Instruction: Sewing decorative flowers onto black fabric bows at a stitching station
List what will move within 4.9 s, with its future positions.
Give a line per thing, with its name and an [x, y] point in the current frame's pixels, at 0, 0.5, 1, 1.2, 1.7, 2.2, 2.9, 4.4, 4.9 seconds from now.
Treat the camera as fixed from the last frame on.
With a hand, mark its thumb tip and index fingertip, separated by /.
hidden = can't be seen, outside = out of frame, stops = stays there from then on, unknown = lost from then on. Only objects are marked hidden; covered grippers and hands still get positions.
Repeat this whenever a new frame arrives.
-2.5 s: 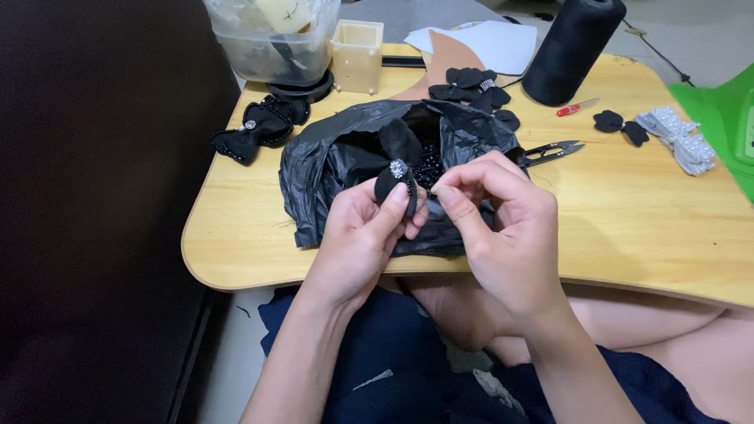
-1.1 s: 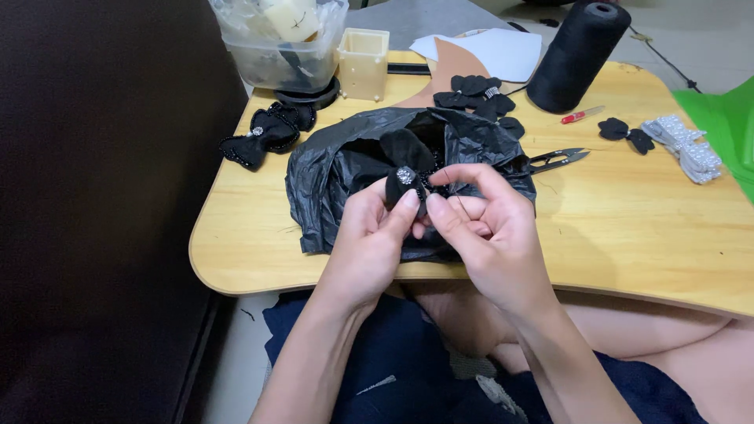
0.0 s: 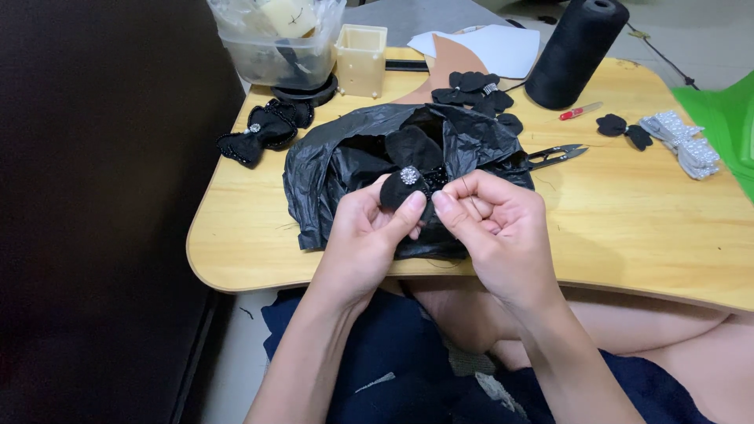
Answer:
black fabric bow with rhinestone center: [409, 175] [384, 171] [393, 167] [361, 154] [378, 162] [394, 164] [399, 167] [423, 171] [426, 173]
sewing needle with black thread: [431, 196] hidden hidden hidden hidden hidden [439, 191] [448, 193] [446, 194]
left hand: [426, 193]/[427, 208] [403, 190]/[413, 186] [411, 184]/[408, 211] [380, 170]/[393, 168] [399, 181]/[408, 175] [414, 184]/[426, 172] [411, 182]/[418, 186] [431, 199]/[438, 205] [434, 199]/[439, 205]
right hand: [437, 201]/[437, 213] [443, 197]/[441, 209] [427, 205]/[419, 223] [447, 187]/[437, 213] [420, 199]/[417, 182] [437, 200]/[434, 205] [458, 186]/[442, 189] [466, 201]/[461, 189] [463, 204]/[458, 192]

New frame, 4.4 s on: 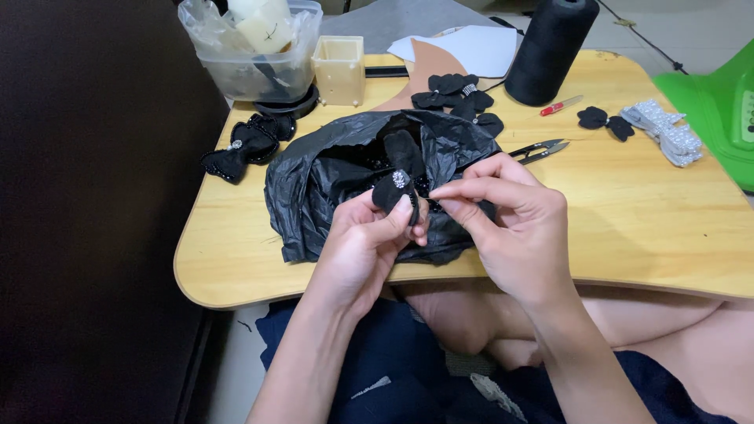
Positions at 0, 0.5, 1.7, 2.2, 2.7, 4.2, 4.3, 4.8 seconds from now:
black fabric bow with rhinestone center: [401, 178] [403, 179] [403, 179] [405, 180] [406, 177] [359, 162] [351, 158] [322, 167]
sewing needle with black thread: [426, 198] [426, 199] [426, 201] [423, 201] [423, 201] [593, 143] [568, 151] [567, 150]
left hand: [410, 205]/[417, 210] [412, 205]/[418, 210] [411, 204]/[416, 213] [412, 205]/[419, 215] [410, 202]/[420, 208] [350, 185]/[346, 190] [344, 182]/[337, 192] [317, 190]/[308, 186]
right hand: [445, 205]/[438, 193] [444, 207]/[437, 195] [441, 210]/[437, 197] [437, 211]/[434, 199] [434, 212]/[434, 188] [580, 160]/[580, 150] [570, 165]/[572, 156] [593, 167]/[602, 159]

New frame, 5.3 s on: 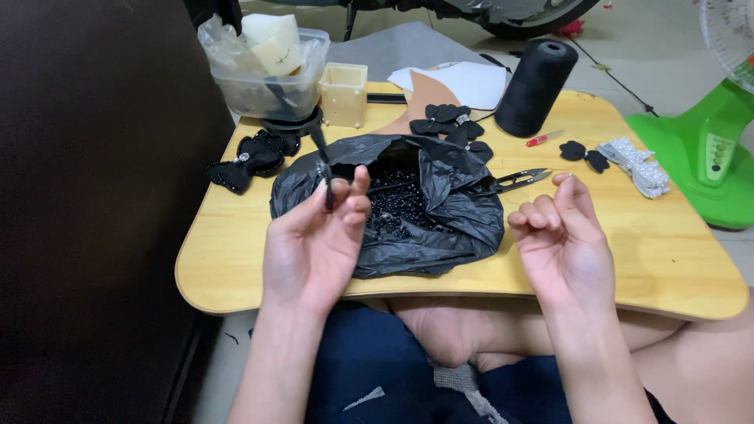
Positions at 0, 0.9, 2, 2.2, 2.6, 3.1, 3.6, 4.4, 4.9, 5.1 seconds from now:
black fabric bow with rhinestone center: [323, 168] [349, 184] [358, 184] [358, 183] [358, 183] [364, 186] [374, 191] [379, 195] [379, 202] [379, 202]
sewing needle with black thread: [550, 174] hidden [450, 184] [437, 179] [418, 186] [395, 201] [392, 206] [393, 213] [391, 221] [389, 222]
left hand: [324, 190]/[336, 188] [353, 204]/[363, 208] [362, 201]/[373, 208] [362, 201]/[373, 208] [365, 203]/[375, 208] [366, 205]/[377, 210] [375, 210]/[384, 217] [379, 212]/[386, 220] [379, 219]/[382, 231] [378, 219]/[382, 231]
right hand: [573, 182]/[564, 180] [435, 171]/[435, 166] [460, 181]/[456, 181] [447, 179]/[440, 180] [431, 184]/[428, 183] [404, 190]/[405, 191] [400, 194]/[401, 199] [399, 198]/[399, 206] [397, 206]/[397, 216] [393, 207]/[394, 215]

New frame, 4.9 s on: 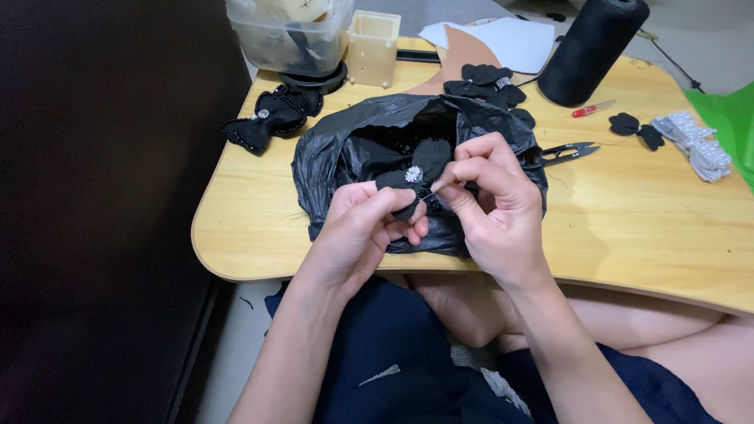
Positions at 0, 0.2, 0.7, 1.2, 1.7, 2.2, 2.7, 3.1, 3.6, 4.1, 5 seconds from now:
black fabric bow with rhinestone center: [413, 174] [413, 174] [403, 160] [405, 160] [320, 124] [273, 132] [368, 124] [407, 166] [404, 194] [394, 202] [415, 210]
sewing needle with black thread: [426, 196] [425, 196] [413, 186] [416, 189] [503, 162] [486, 164] [470, 166] [458, 167] [449, 185] [445, 190] hidden
left hand: [412, 193]/[415, 206] [412, 193]/[414, 206] [404, 181]/[414, 182] [413, 179]/[416, 179] [334, 148]/[334, 138] [288, 154]/[284, 144] [381, 155]/[377, 144] [443, 191]/[428, 175] [435, 207]/[426, 180] [430, 202]/[436, 194] [436, 209]/[439, 206]
right hand: [434, 179]/[434, 190] [430, 180]/[431, 189] [407, 197]/[412, 175] [412, 190]/[414, 192] [528, 157]/[512, 174] [526, 164]/[516, 182] [431, 201]/[426, 175] [464, 174]/[453, 183] [460, 185]/[452, 202] [457, 188]/[447, 205] [566, 149]/[538, 117]

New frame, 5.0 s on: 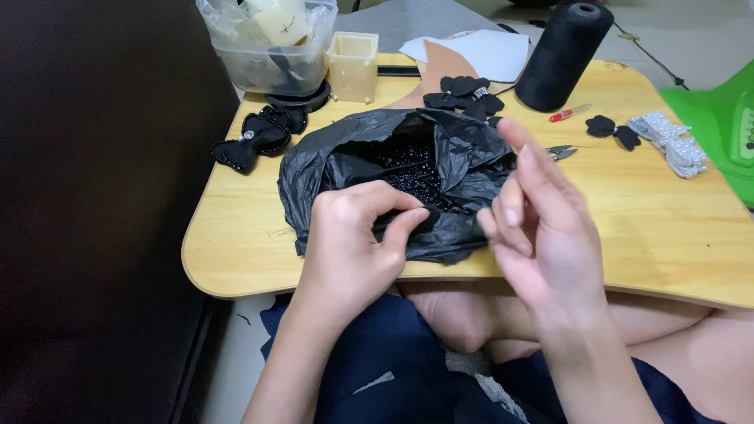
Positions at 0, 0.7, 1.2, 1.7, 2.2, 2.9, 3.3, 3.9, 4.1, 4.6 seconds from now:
sewing needle with black thread: hidden hidden hidden hidden [534, 146] [527, 148] [559, 139] [562, 138] [569, 136] [569, 134]
left hand: [414, 217]/[417, 214] [410, 147]/[409, 155] [421, 164]/[417, 171] [411, 169]/[412, 176] [406, 169]/[410, 173] [401, 164]/[404, 166] stops
right hand: [532, 154]/[505, 125] [518, 144]/[515, 153] [484, 169]/[481, 174] [537, 150]/[531, 152] [544, 140]/[542, 147] [536, 145]/[537, 150] [571, 134]/[567, 140] [574, 132]/[569, 141] stops

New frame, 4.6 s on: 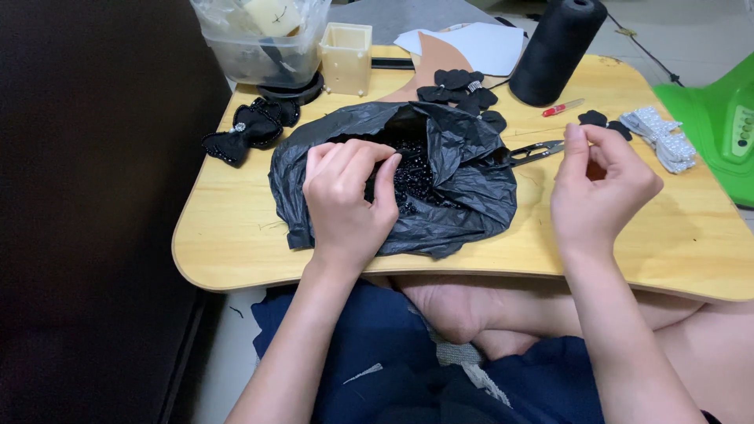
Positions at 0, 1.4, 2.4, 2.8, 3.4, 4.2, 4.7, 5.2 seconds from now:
black fabric bow with rhinestone center: hidden [371, 172] hidden hidden hidden hidden [221, 218] [225, 215]
sewing needle with black thread: [565, 131] hidden hidden hidden hidden hidden [445, 161] [417, 174]
left hand: [392, 159]/[395, 159] [380, 155]/[383, 157] [399, 161]/[400, 155] [398, 164]/[399, 158] [406, 171]/[409, 166] [330, 140]/[331, 132] [230, 217]/[227, 205] [328, 168]/[332, 169]
right hand: [575, 126]/[571, 134] [609, 125]/[603, 131] [638, 126]/[623, 144] [636, 123]/[623, 143] [642, 122]/[628, 140] [573, 118]/[575, 138] [426, 162]/[424, 165] [423, 188]/[420, 188]

